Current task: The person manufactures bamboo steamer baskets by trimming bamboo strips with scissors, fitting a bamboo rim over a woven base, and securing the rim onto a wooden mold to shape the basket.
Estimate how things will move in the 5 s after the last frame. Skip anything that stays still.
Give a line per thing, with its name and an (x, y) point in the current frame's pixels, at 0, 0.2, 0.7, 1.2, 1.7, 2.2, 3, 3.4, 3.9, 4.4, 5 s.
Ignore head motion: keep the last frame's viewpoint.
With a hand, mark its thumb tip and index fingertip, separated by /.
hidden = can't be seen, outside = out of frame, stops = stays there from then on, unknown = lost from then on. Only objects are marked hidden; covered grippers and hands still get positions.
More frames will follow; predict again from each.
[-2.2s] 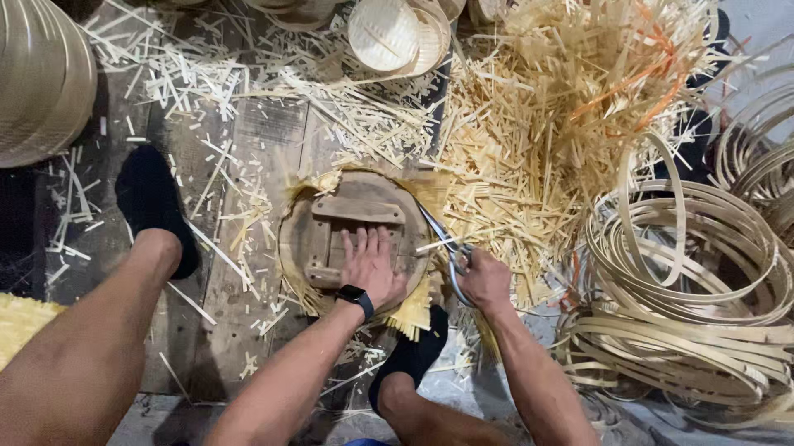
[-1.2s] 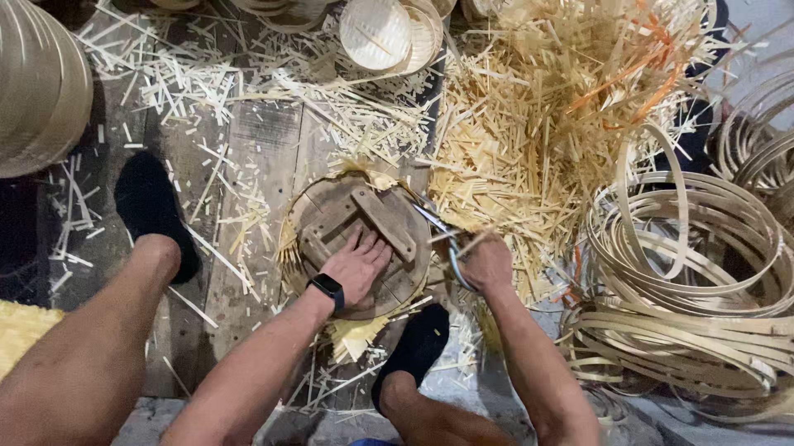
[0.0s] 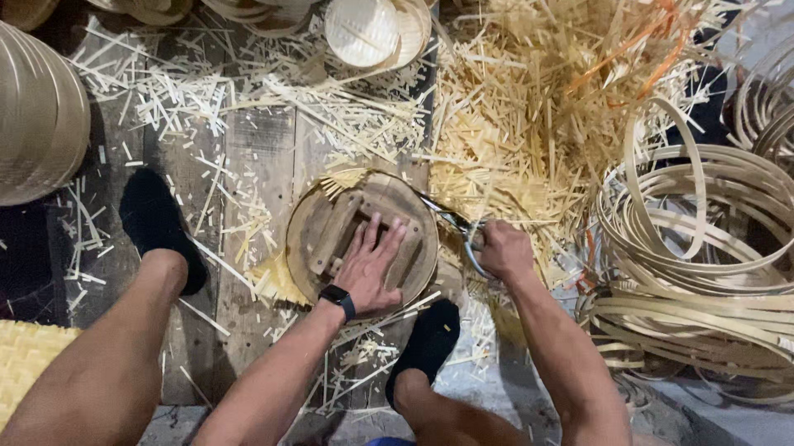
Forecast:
metal scissors: (465, 232) (438, 215) (439, 215) (444, 218) (460, 222) (458, 214) (440, 206) (435, 204) (440, 204) (436, 200) (518, 231)
left hand: (398, 291)/(399, 222) (398, 295)/(405, 225) (425, 241)/(373, 214) (417, 271)/(384, 223) (395, 298)/(392, 237) (389, 277)/(385, 233) (409, 258)/(377, 196) (399, 276)/(396, 208) (388, 282)/(408, 231) (380, 289)/(408, 249) (415, 198)/(397, 192)
right hand: (467, 238)/(482, 230) (450, 227)/(468, 230) (450, 224)/(470, 208) (452, 229)/(469, 216) (462, 232)/(476, 222) (472, 228)/(481, 223) (442, 213)/(462, 204) (448, 221)/(462, 206) (446, 219)/(464, 207) (441, 215)/(454, 202) (437, 257)/(439, 255)

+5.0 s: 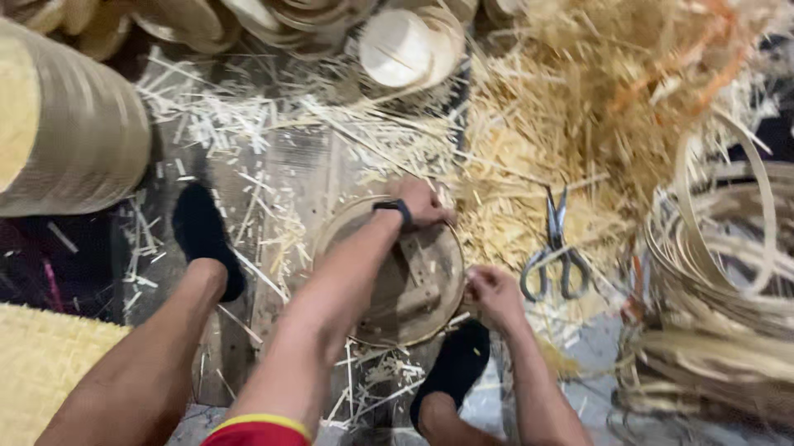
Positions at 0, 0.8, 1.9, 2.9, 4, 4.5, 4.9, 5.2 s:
round wooden mold: (390, 270) (385, 274) (385, 253) (464, 309) (366, 269) (356, 255) stops
round woven bamboo basket: (390, 271) (391, 268) (399, 242) (316, 185) (335, 167) outside outside outside
left hand: (450, 217)/(432, 211) (348, 211)/(336, 212) (362, 284)/(346, 274) (206, 181)/(236, 200) (274, 250)/(280, 236) (20, 208)/(25, 192) (24, 207)/(34, 194) (117, 307)/(36, 280)
right hand: (474, 277)/(476, 274) (459, 287)/(460, 288) (461, 271)/(476, 267) (536, 307)/(510, 279) (447, 307)/(449, 305) (458, 299)/(461, 294) (461, 300)/(461, 296) (462, 290)/(466, 288)

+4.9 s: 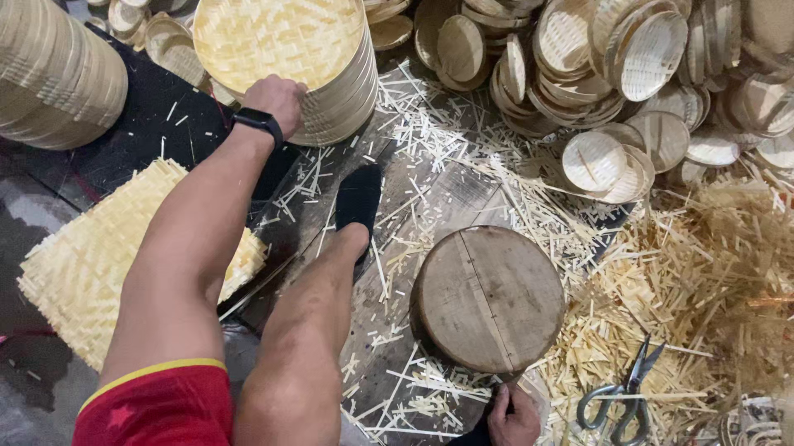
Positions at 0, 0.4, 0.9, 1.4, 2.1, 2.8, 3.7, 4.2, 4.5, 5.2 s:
round woven bamboo basket: (280, 31) (292, 64) stops
square woven bamboo mat: (118, 260) (118, 260) (123, 256) (178, 238) (383, 210) (490, 302) (516, 308) (491, 288) (471, 290) (491, 298)
bamboo rim hoop: outside outside outside outside outside outside outside outside outside (773, 372)
left hand: (292, 103)/(300, 99) (275, 203)/(258, 149) (209, 257)/(202, 251) (194, 178)/(177, 187) (342, 200)/(392, 158) (432, 270)/(411, 249) (478, 332)/(475, 332) (431, 265)/(417, 251) (430, 262)/(413, 237) (560, 262)/(556, 251)
right hand: (504, 388)/(505, 385) (507, 381)/(509, 382) (512, 377)/(513, 379) (515, 380)/(513, 380) (523, 372)/(525, 365) (542, 369)/(543, 370) (472, 332)/(495, 305) (484, 336)/(511, 309) outside outside

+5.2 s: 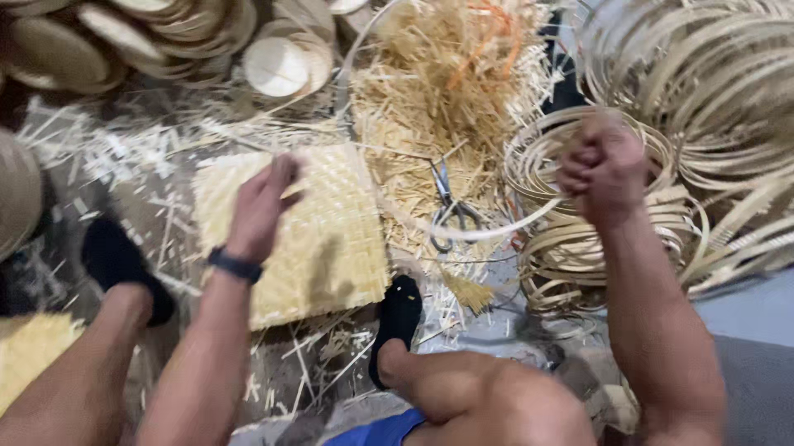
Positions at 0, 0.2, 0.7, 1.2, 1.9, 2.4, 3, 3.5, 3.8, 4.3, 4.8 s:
bamboo rim hoop: (453, 118) (366, 141) (350, 210) (322, 172) (314, 194) (303, 200) (307, 234) (309, 234) (311, 233) (306, 234) (300, 238)
left hand: (279, 169)/(283, 161) (216, 161)/(262, 167) (202, 215)/(218, 247) (190, 225)/(209, 246) (184, 231)/(205, 237) (178, 235)/(195, 221) (226, 257)/(217, 252) (232, 257)/(222, 254) (234, 259)/(224, 252) (228, 254)/(220, 250) (283, 169)/(285, 166)
right hand: (616, 115)/(601, 143) (489, 114)/(472, 145) (391, 105)/(391, 144) (412, 128)/(395, 161) (405, 151)/(393, 174) (381, 177)/(379, 178) (366, 218)/(371, 208) (367, 215)/(370, 207) (368, 213)/(372, 208) (363, 217)/(368, 215) (281, 311)/(270, 279)

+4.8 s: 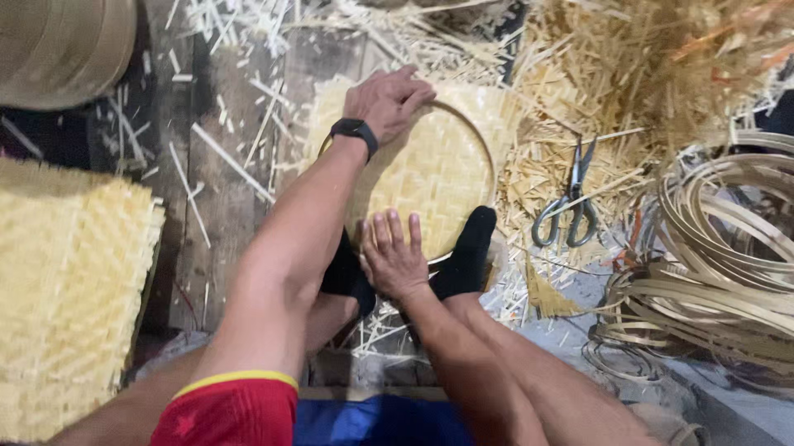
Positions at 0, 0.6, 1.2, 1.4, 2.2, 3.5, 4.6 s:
metal scissors: (571, 198) (571, 198) (571, 198) (571, 198) (571, 198) (549, 217) (495, 215)
square woven bamboo mat: (416, 173) (412, 184) (410, 184) (400, 182) (407, 181) (416, 182) (407, 195)
left hand: (427, 93)/(427, 87) (431, 90)/(414, 103) (397, 83)/(378, 102) (368, 90)/(349, 121) (301, 122)/(297, 135) (462, 160)/(434, 145) (459, 212)/(431, 153)
right hand: (361, 256)/(363, 222) (450, 99)/(447, 105) (481, 121)/(471, 141) (482, 124)/(474, 145) (510, 217)/(514, 207) (526, 244)/(541, 238) (494, 225)/(512, 218)

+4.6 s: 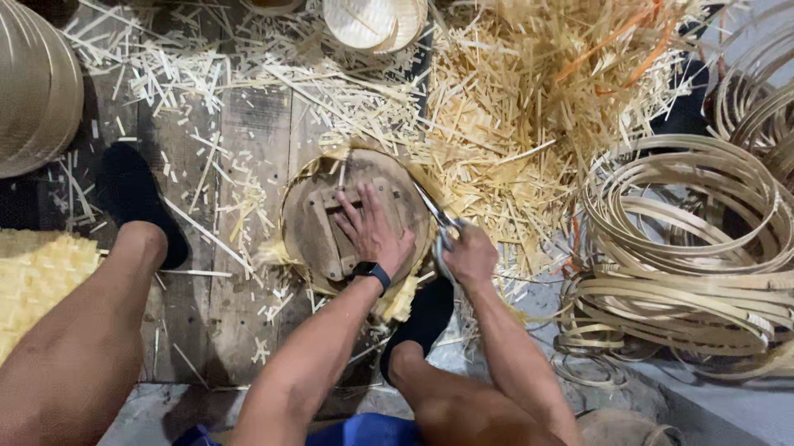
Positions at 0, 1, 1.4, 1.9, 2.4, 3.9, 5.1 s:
metal scissors: (443, 228) (462, 216) (457, 209) (440, 200) (444, 204) (434, 203) (432, 201)
round wooden mold: (355, 219) (359, 221) (360, 217) (338, 214) (347, 212) (355, 221) (342, 216)
square woven bamboo mat: (355, 223) (358, 223) (359, 218) (335, 216) (344, 211) (353, 217) (343, 215)
bamboo rim hoop: (355, 222) (359, 223) (360, 220) (338, 217) (347, 214) (355, 222) (342, 217)
left hand: (408, 231)/(368, 181) (379, 276)/(401, 213) (375, 266)/(393, 209) (391, 238)/(356, 190) (377, 259)/(367, 202) (405, 245)/(374, 183) (401, 229)/(356, 194)
right hand: (446, 238)/(462, 228) (471, 225)/(480, 220) (459, 220)/(479, 218) (449, 216)/(464, 207) (455, 225)/(471, 211) (446, 214)/(464, 197) (444, 215)/(458, 211)

